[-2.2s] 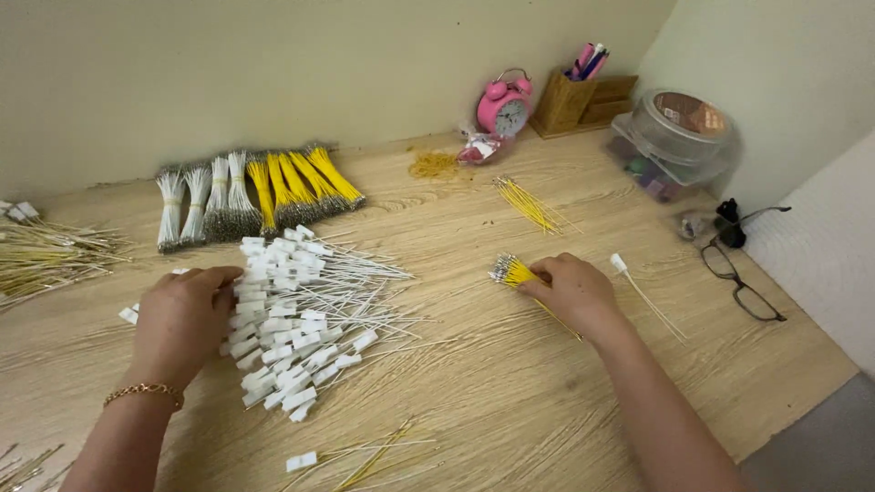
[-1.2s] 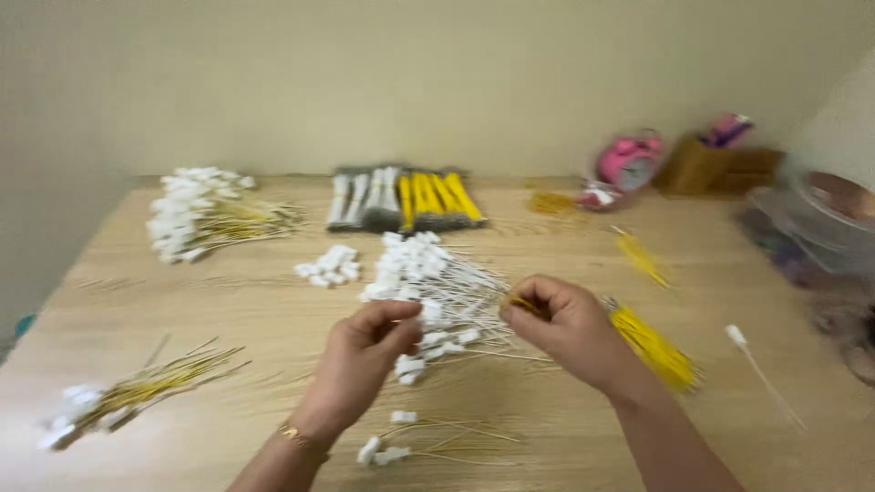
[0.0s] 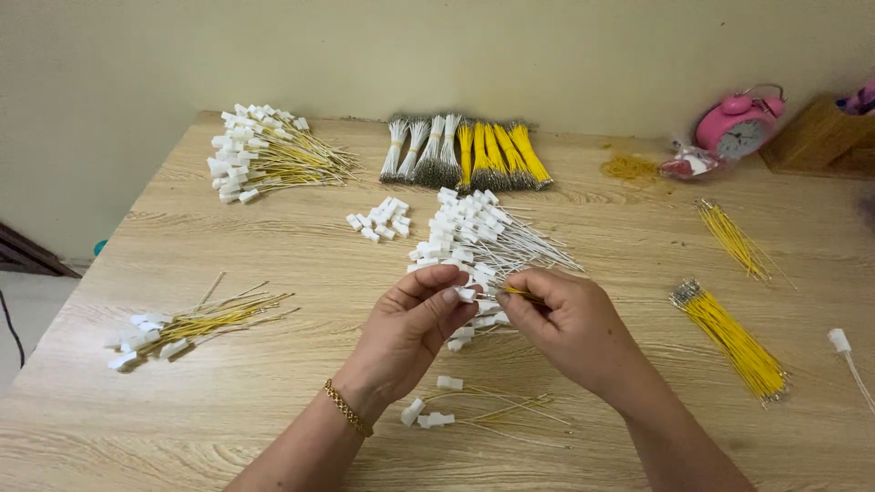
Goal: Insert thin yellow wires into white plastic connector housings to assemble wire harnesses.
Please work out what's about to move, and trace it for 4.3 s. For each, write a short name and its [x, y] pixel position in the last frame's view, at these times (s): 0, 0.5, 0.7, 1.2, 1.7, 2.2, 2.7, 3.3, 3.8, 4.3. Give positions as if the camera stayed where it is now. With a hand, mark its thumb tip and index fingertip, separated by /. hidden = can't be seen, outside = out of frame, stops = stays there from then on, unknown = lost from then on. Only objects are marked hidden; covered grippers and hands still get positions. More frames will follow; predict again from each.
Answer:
small bunch of yellow wires: [517, 291] [519, 291] [516, 293] [510, 298] [506, 300] [581, 236] [591, 254] [539, 285] [520, 295] [518, 293]
white connector with wire: [465, 294] [465, 296] [468, 298] [474, 304] [477, 315] [462, 405] stops
white connector with wire: hidden hidden hidden hidden hidden hidden hidden [466, 274] [473, 296] [473, 301]
left hand: [452, 293]/[454, 267] [461, 304]/[460, 276] [465, 308]/[468, 281] [466, 310]/[471, 293] [471, 326]/[479, 308] [445, 240]/[451, 223] [445, 223]/[448, 212] [453, 275]/[463, 277] [456, 284]/[473, 302] [459, 287]/[474, 306]
right hand: [511, 303]/[500, 305] [503, 302]/[495, 300] [504, 306]/[501, 307] [501, 310]/[502, 307] [505, 311]/[500, 320] [581, 244]/[573, 241] [561, 259]/[553, 255] [520, 293]/[518, 285] [508, 306]/[502, 299] [508, 310]/[505, 311]

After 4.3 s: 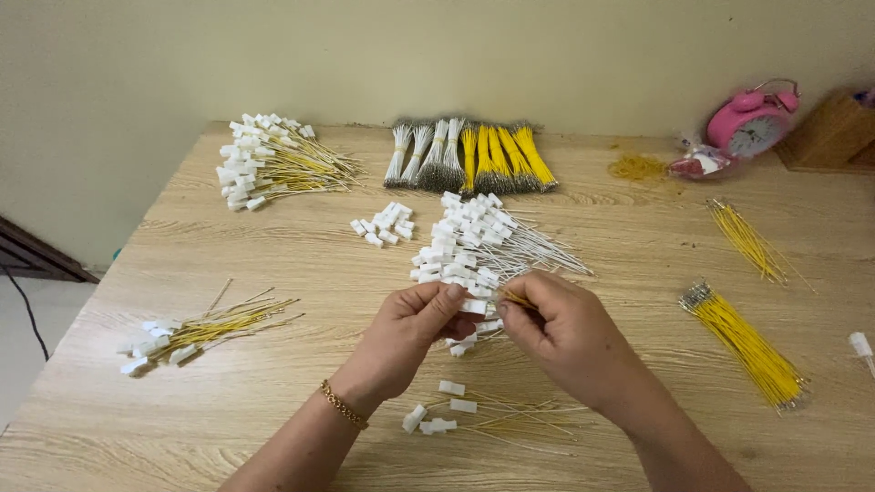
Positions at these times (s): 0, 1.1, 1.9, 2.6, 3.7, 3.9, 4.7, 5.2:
small bunch of yellow wires: [517, 298] [565, 258] [552, 271] [539, 280] [511, 309] [505, 316] [561, 266] [547, 275]
white connector with wire: [473, 306] [454, 386] stops
white connector with wire: hidden hidden hidden [471, 268] [482, 307] [475, 314] [437, 399] [437, 399]
left hand: [458, 293]/[473, 311] [447, 228]/[444, 216] [456, 226]/[439, 243] [451, 259]/[461, 255] [465, 300]/[472, 296] [462, 310]/[470, 304] [464, 243]/[476, 225] [475, 239]/[480, 231]
right hand: [506, 315]/[504, 316] [559, 271]/[557, 256] [528, 280]/[518, 277] [525, 290]/[518, 276] [503, 322]/[503, 322] [500, 328]/[492, 321] [555, 276]/[552, 264] [540, 283]/[528, 277]

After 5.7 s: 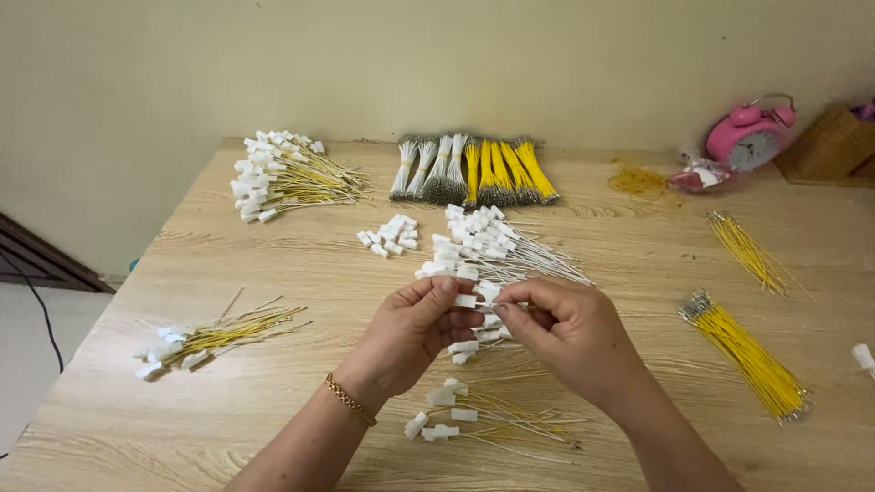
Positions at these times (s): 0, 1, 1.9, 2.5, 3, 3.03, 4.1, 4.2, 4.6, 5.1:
white connector with wire: [465, 301] [471, 309] [469, 404] stops
white connector with wire: hidden hidden hidden hidden [485, 285] [487, 290] [486, 286] [486, 288] [478, 293] [483, 302]
left hand: [447, 284]/[469, 288] [455, 296]/[471, 299] [478, 358]/[478, 351] [509, 337]/[501, 338] [489, 322]/[486, 309] [488, 319]/[486, 307] [470, 291]/[478, 285] [474, 296]/[483, 283] [474, 299]/[480, 278] [483, 305]/[490, 286]
right hand: [502, 317]/[494, 313] [499, 322]/[496, 318] [541, 274]/[539, 274] [536, 291]/[525, 283] [543, 318]/[534, 314] [540, 319]/[532, 316] [510, 299]/[514, 299] [509, 300]/[512, 297] [509, 304]/[509, 304] [508, 313]/[505, 312]

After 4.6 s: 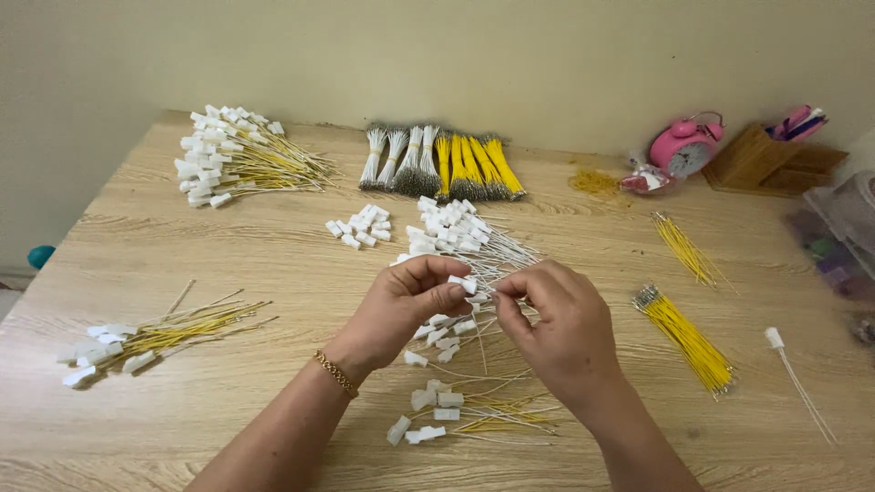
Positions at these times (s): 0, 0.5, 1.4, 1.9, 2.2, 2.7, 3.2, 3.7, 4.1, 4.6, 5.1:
small bunch of yellow wires: hidden hidden hidden hidden hidden hidden [705, 289] [715, 243] [518, 282] [521, 285] [529, 285]
white connector with wire: [463, 284] [469, 293] [473, 314] hidden hidden hidden hidden hidden hidden hidden hidden
white connector with wire: hidden hidden hidden [417, 349] [428, 320] [456, 293] [456, 295] [463, 278] [476, 282] stops
left hand: [461, 290]/[465, 269] [470, 296]/[475, 277] [477, 323]/[481, 306] [411, 357]/[414, 349] [421, 329]/[416, 331] [451, 303]/[454, 302] [450, 305]/[454, 304] [453, 288]/[461, 280] [467, 288]/[472, 277] [467, 288]/[473, 285] [459, 275]/[470, 275]
right hand: [499, 294]/[499, 294] [497, 303]/[494, 303] [496, 318]/[498, 328] [470, 415]/[458, 406] [659, 307]/[665, 300] [662, 305]/[685, 293] [695, 292]/[691, 295] [702, 254]/[702, 245] [498, 297]/[499, 298] [493, 299]/[491, 292] [503, 295]/[500, 295]

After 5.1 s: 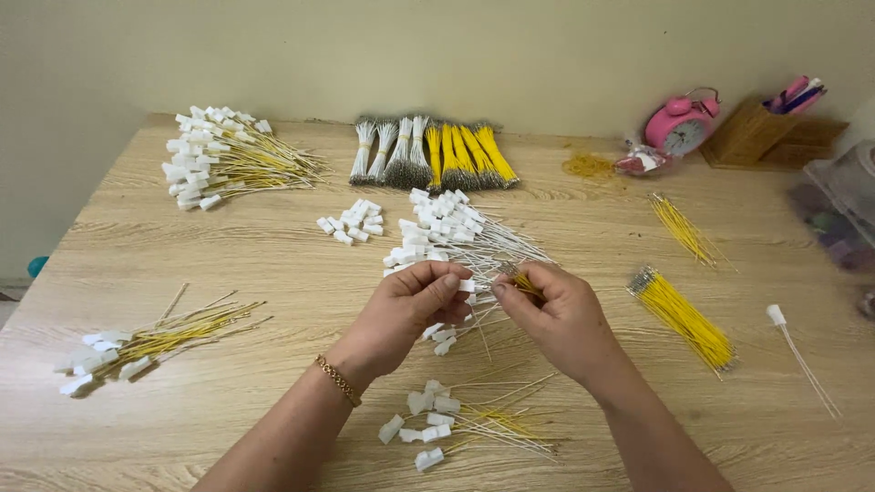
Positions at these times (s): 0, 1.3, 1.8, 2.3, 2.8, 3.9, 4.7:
small bunch of yellow wires: [524, 283] [573, 264] [541, 287] [521, 284] [510, 299] [500, 301] [524, 300]
white connector with wire: [466, 286] [449, 405] [449, 405] [449, 405] [449, 405] [449, 405] hidden
white connector with wire: hidden hidden hidden [450, 284] [455, 297] [461, 309] hidden
left hand: [451, 276]/[463, 275] [454, 374]/[455, 363] [430, 273]/[443, 253] [457, 302]/[454, 277] [460, 304]/[459, 282] [469, 319]/[464, 299] [446, 350]/[446, 333]
right hand: [497, 295]/[494, 295] [562, 260]/[546, 263] [521, 296]/[521, 294] [506, 295]/[501, 284] [500, 311]/[491, 303] [493, 318]/[487, 314] [510, 314]/[507, 303]

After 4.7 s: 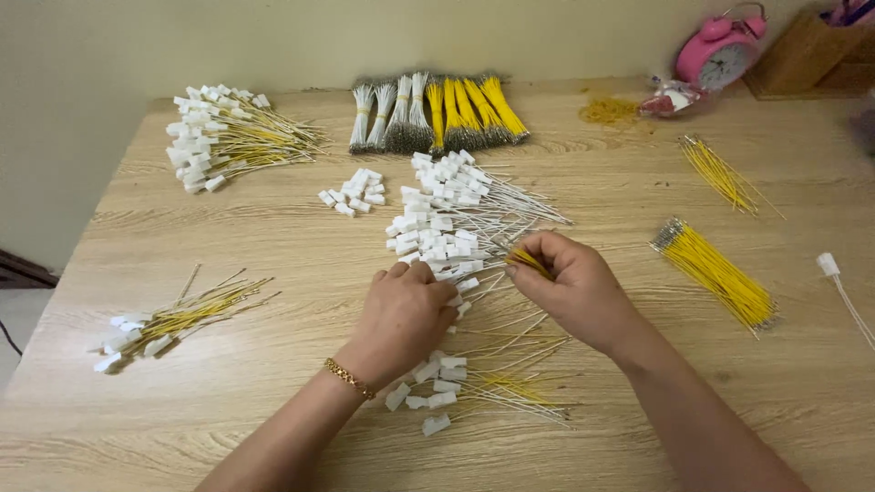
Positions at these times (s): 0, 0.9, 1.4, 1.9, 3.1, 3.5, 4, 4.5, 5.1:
small bunch of yellow wires: [528, 260] [516, 264] [519, 260] [515, 270] [501, 273] [509, 275] [497, 281] [482, 286] [548, 215]
white connector with wire: hidden [473, 275] [464, 269] [467, 277] [465, 284] [464, 286] [463, 290] [457, 292] hidden
left hand: [454, 314]/[453, 297] [468, 277]/[474, 266] [453, 268]/[461, 260] [452, 267]/[467, 266] [448, 272]/[463, 270] [447, 277]/[461, 274] [450, 281]/[459, 279] [444, 284]/[455, 280] [448, 371]/[447, 359]
right hand: [513, 275]/[509, 264] [491, 285]/[494, 278] [496, 278]/[496, 275] [493, 285]/[488, 280] [493, 290]/[493, 285] [501, 287]/[499, 285] [490, 291]/[484, 289] [479, 296]/[482, 294] [543, 224]/[537, 228]

